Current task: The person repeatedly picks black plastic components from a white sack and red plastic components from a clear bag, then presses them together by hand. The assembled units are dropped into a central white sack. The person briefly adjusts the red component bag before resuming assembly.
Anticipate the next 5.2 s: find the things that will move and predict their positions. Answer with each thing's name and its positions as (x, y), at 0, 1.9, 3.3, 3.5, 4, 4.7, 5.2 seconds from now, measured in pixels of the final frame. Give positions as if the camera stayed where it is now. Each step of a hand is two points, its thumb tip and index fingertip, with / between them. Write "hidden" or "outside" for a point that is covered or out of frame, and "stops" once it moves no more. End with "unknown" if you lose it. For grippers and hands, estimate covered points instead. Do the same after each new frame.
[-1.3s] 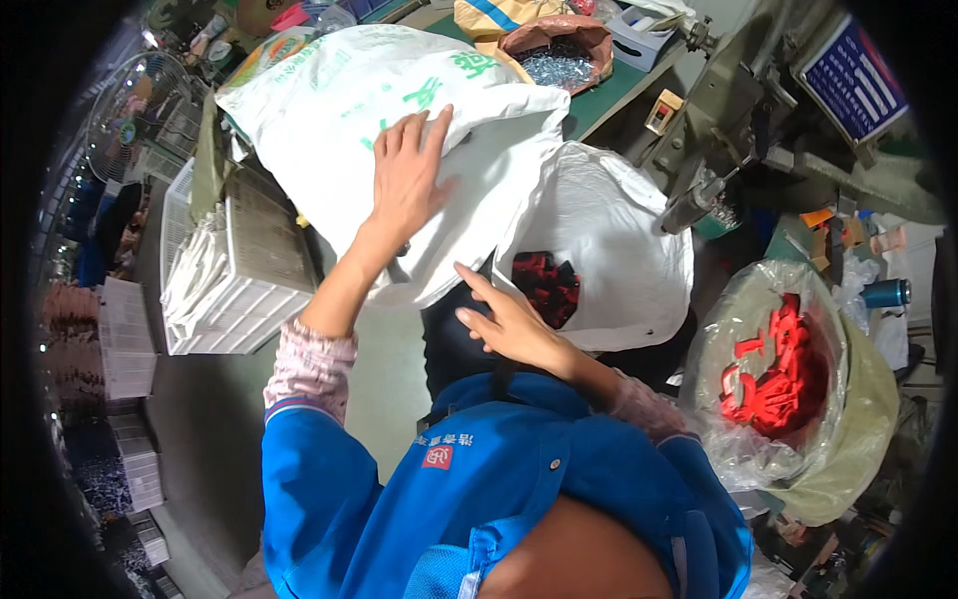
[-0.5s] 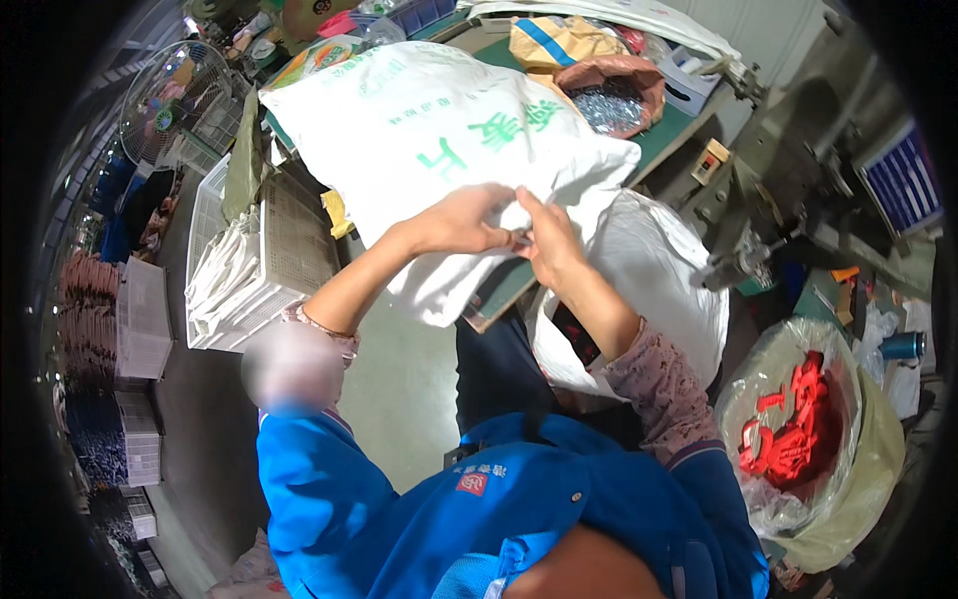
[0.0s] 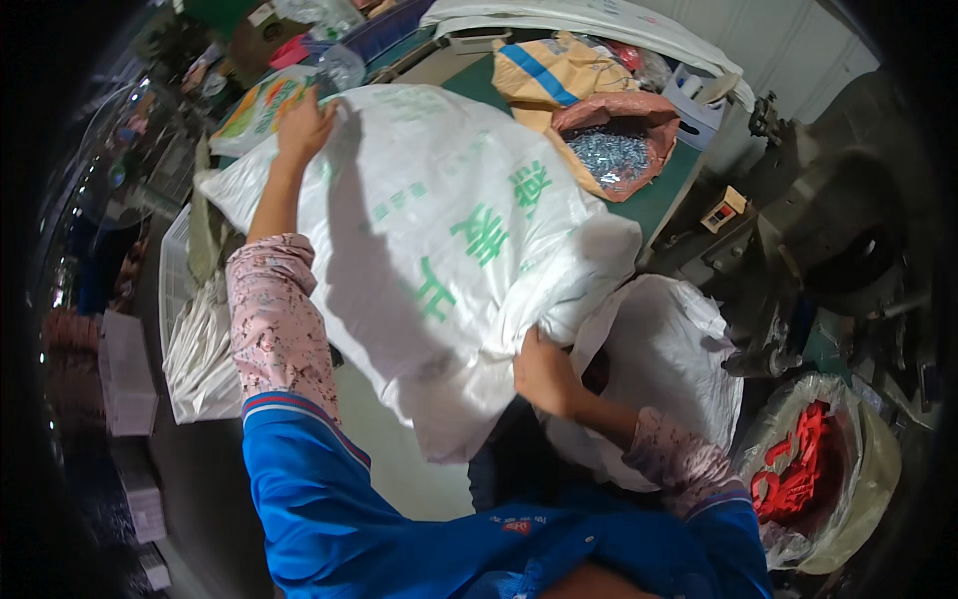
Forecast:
white woven sack with green print: (434, 247) (416, 258) (466, 273) (459, 271) (472, 236) (487, 262) (487, 262)
right hand: (516, 361)/(527, 336) (527, 329)/(523, 325) (555, 318)/(562, 318) (578, 339)/(587, 335) (553, 354)/(558, 348) (572, 368)/(575, 345) (628, 438)/(623, 425)

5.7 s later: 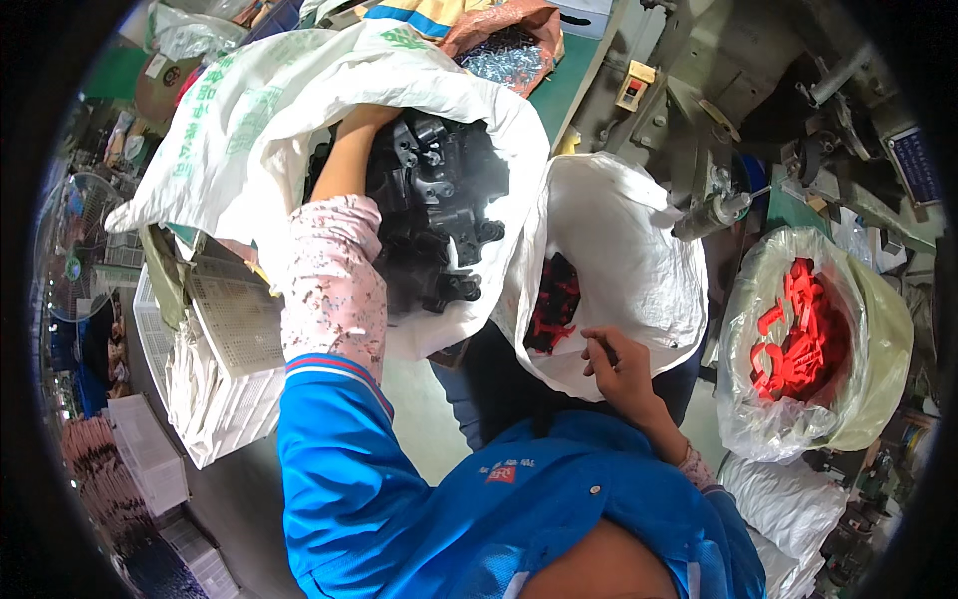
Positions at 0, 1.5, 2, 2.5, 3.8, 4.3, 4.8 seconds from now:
plain white sack: (606, 274) (624, 292) (627, 293) (627, 293) (627, 293) (627, 293) (612, 282)
black plastic lever bracket: hidden (455, 228) (612, 273) (687, 276) (737, 181) (729, 191) (729, 191)
red plastic lever: hidden hidden hidden (783, 316) (810, 236) (806, 246) (806, 246)
left hand: (406, 79)/(399, 56) (415, 227)/(453, 184) (601, 273)/(606, 233) (691, 262)/(686, 244) (740, 155)/(729, 163) (551, 236)/(527, 206) (530, 322)/(517, 321)
right hand: (592, 344)/(584, 336) (666, 367)/(665, 355) (765, 306)/(766, 300) (763, 280)/(750, 260) (758, 197)/(750, 184) (739, 275)/(724, 277) (677, 328)/(669, 340)

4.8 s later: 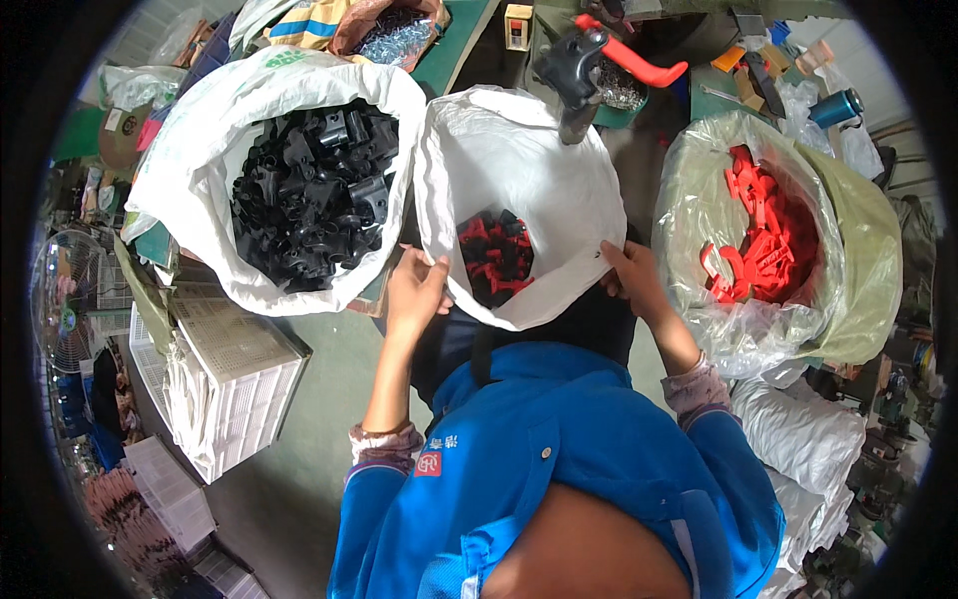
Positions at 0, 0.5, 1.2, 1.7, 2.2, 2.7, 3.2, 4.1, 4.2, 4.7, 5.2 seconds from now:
black plastic lever bracket: hidden hidden hidden (356, 146) (545, 145) (558, 100) (558, 67) (488, 207) hidden hidden hidden
red plastic lever: hidden hidden hidden (725, 227) (623, 128) (606, 91) (615, 76) (509, 215) hidden hidden hidden
black plastic lever bracket: hidden hidden hidden hidden hidden hidden hidden (319, 142) (342, 148) (549, 133) (563, 93)
red plastic lever: hidden hidden hidden hidden hidden hidden hidden hidden hidden (610, 125) (611, 84)
left hand: (445, 261)/(437, 264) (450, 222)/(446, 222) (302, 207)/(288, 182) (379, 187)/(357, 143) (550, 134)/(554, 123) (550, 79)/(571, 76) (517, 63)/(525, 74) (324, 142)/(316, 139) (333, 146)/(332, 141) (539, 122)/(553, 121) (553, 73)/(565, 67)
right hand: (605, 244)/(603, 260) (631, 212)/(626, 226) (662, 257)/(660, 253) (725, 241)/(730, 229) (652, 142)/(631, 132) (618, 107)/(611, 92) (637, 81)/(622, 79) (732, 197)/(745, 205) (731, 197)/(747, 200) (632, 139)/(617, 126) (615, 99)/(609, 77)

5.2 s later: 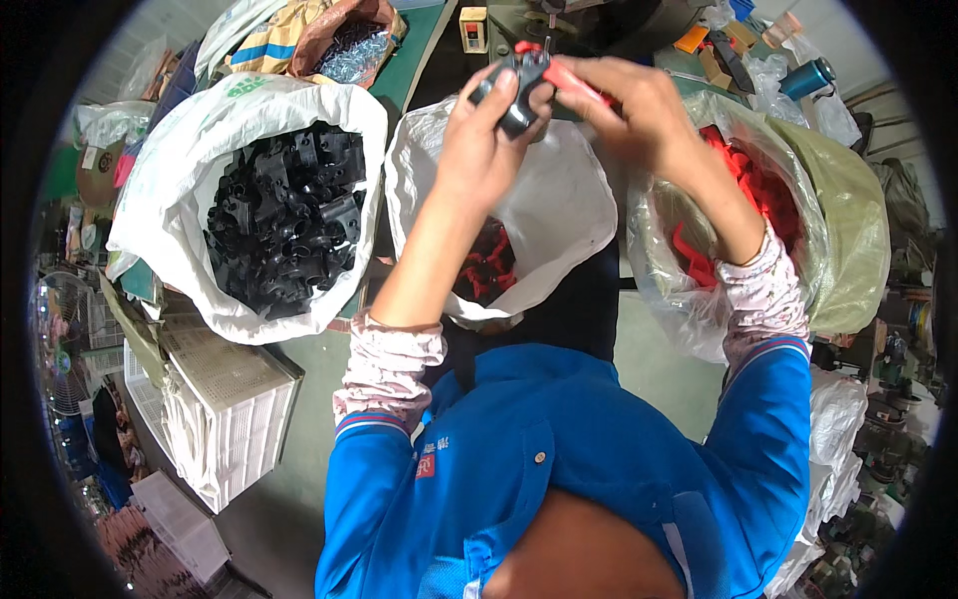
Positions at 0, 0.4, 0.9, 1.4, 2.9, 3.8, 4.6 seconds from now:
black plastic lever bracket: (516, 93) (522, 69) (506, 55) hidden hidden hidden hidden
black plastic lever bracket: hidden hidden hidden (240, 181) (525, 68) (468, 207) hidden
red plastic lever: hidden hidden hidden (685, 192) (580, 62) (490, 203) hidden
black plastic lever bracket: hidden hidden hidden hidden hidden (238, 174) (510, 154)
red plastic lever: hidden hidden hidden hidden hidden (727, 224) (583, 124)
left hand: (500, 74)/(514, 66) (491, 51)/(508, 67) (314, 147)/(284, 144) (258, 170)/(255, 164) (486, 56)/(502, 71) (254, 169)/(237, 166) (510, 146)/(517, 135)
right hand: (565, 93)/(559, 71) (572, 76)/(566, 78) (696, 173)/(686, 174) (688, 212)/(689, 204) (571, 75)/(569, 83) (723, 243)/(731, 234) (594, 138)/(581, 119)

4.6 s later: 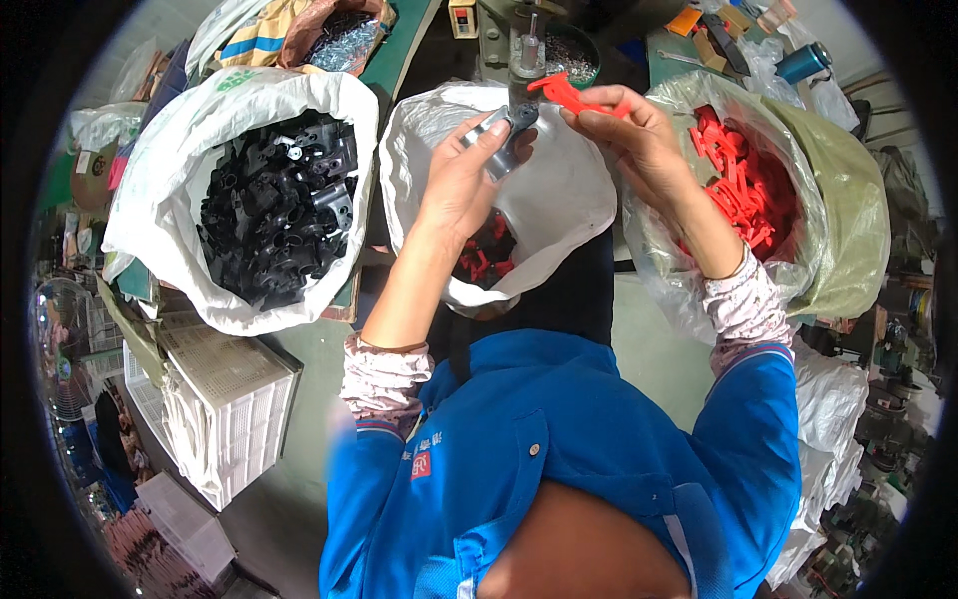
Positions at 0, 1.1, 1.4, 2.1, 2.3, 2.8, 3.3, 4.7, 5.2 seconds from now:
black plastic lever bracket: (503, 135) (501, 84) (507, 41) (495, 41) (495, 41) hidden hidden hidden hidden
red plastic lever: (573, 97) (559, 60) (562, 23) (565, 50) (565, 50) hidden hidden hidden hidden
black plastic lever bracket: hidden hidden hidden hidden (321, 148) (390, 119) (499, 119) (494, 54) (494, 54)
red plastic lever: hidden hidden hidden hidden hidden (729, 157) (553, 105) (579, 59) (579, 59)
left hand: (501, 124)/(509, 114) (485, 62)/(496, 52) (505, 12)/(515, 23) (336, 159)/(320, 135) (331, 160)/(314, 132) (388, 132)/(380, 119) (501, 104)/(509, 97) (345, 196)/(339, 159) (333, 159)/(318, 153)
right hand: (587, 115)/(573, 97) (552, 76)/(540, 61) (554, 40)/(563, 32) (712, 148)/(701, 146) (748, 218)/(745, 207) (721, 172)/(724, 160) (564, 114)/(546, 103) (661, 100)/(647, 99) (703, 189)/(712, 178)

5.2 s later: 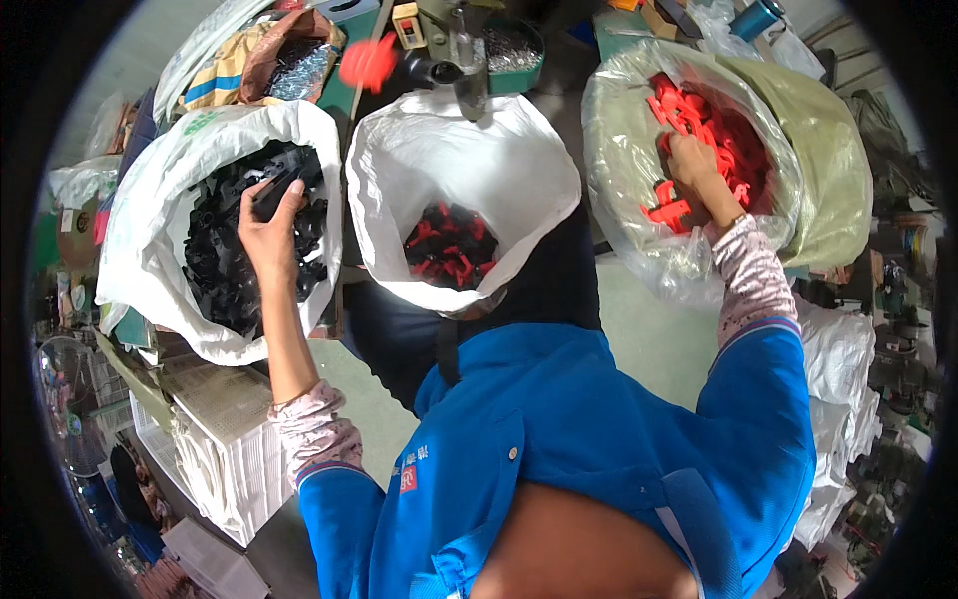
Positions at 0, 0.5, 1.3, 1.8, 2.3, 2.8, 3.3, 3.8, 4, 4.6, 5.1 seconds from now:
plain white sack: (463, 201) (463, 201) (463, 201) (463, 201) (452, 180) (431, 177) (449, 182) stops
black plastic lever bracket: (275, 192) (445, 125) (448, 51) (436, 45) (436, 45) hidden hidden hidden hidden hidden hidden
red plastic lever: hidden (514, 95) (502, 37) (515, 45) (515, 45) hidden hidden hidden hidden hidden hidden
black plastic lever bracket: hidden hidden hidden hidden hidden hidden (204, 263) (379, 173) (468, 140) (440, 103) (447, 46)
red plastic lever: hidden hidden hidden hidden hidden hidden hidden (658, 145) (606, 108) (489, 79) (498, 34)
left hand: (297, 187)/(283, 183) (440, 111)/(444, 108) (432, 29)/(448, 41) (378, 234)/(342, 204) (360, 211)/(352, 185) (250, 246)/(219, 224) (217, 259)/(196, 244) (359, 172)/(375, 157) (458, 135)/(461, 124) (431, 89)/(443, 78) (424, 32)/(448, 45)
right hand: (670, 157)/(677, 145) (526, 97)/(514, 101) (488, 42)/(487, 44) (547, 251)/(537, 230) (505, 224)/(516, 243) (496, 222)/(491, 216) (693, 149)/(696, 142) (660, 154)/(667, 137) (607, 108)/(611, 105) (490, 90)/(477, 80) (493, 42)/(495, 50)

